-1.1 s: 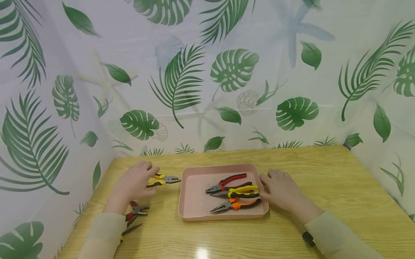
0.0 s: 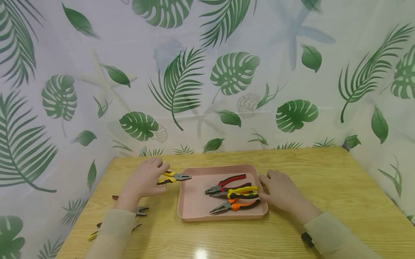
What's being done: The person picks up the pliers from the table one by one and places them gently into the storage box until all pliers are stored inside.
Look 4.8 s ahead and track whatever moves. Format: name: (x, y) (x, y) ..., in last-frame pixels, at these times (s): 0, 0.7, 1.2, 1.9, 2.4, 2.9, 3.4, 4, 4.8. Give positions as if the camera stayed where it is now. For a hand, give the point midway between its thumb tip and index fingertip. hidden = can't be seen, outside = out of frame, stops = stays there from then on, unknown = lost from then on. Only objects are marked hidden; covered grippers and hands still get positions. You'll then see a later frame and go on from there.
yellow and black combination pliers: (171, 177) (177, 174) (185, 174) (196, 176) (204, 177) (209, 177) (213, 178) stops
left hand: (176, 173) (184, 170) (191, 172) (200, 174) (208, 175) (213, 174) (216, 175) stops

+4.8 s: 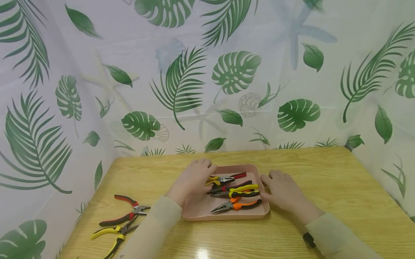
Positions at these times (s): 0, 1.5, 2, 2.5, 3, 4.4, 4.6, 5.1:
left hand: (220, 174) (208, 174) (199, 175) (194, 177) (189, 177) (177, 184) (175, 185) (171, 188)

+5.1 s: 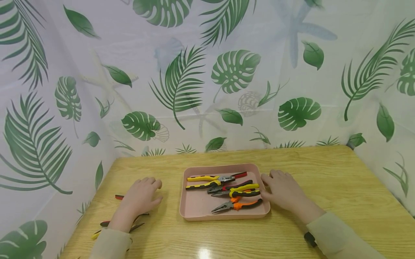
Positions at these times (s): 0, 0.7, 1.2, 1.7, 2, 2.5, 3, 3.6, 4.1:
red and black combination pliers: (120, 197) (120, 197) (120, 197) (120, 197) (120, 197) (120, 197) (134, 210) stops
left hand: (171, 188) (164, 191) (161, 192) (156, 193) (152, 195) (146, 196) (143, 198) stops

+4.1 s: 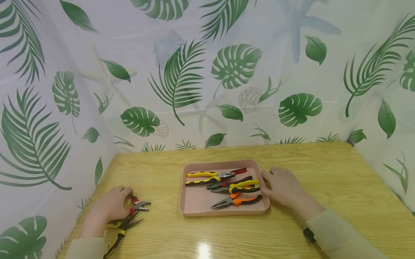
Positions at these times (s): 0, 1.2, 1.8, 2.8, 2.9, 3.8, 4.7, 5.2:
red and black combination pliers: (133, 206) (133, 204) (133, 205) (132, 205) (132, 205) (131, 198) (136, 195) (140, 193)

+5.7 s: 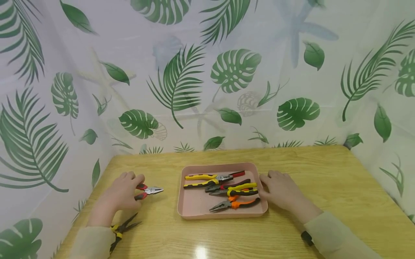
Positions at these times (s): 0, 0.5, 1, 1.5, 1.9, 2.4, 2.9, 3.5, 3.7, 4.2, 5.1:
red and black combination pliers: (143, 191) (149, 188) (156, 185) (161, 183) (168, 181) (177, 181) (184, 183) (195, 182) (198, 182) (205, 185) (213, 186)
left hand: (152, 189) (158, 185) (164, 182) (168, 180) (174, 179) (182, 179) (191, 179) (200, 179) (203, 179) (209, 180) (216, 182)

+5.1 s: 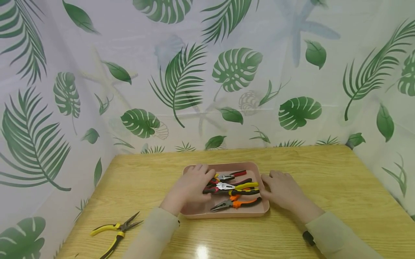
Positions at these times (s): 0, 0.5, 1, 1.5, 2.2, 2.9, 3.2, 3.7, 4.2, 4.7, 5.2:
left hand: (218, 181) (221, 181) (220, 178) (219, 177) (217, 176) (212, 175) (207, 175) (200, 177) (193, 180) (186, 184) (180, 188)

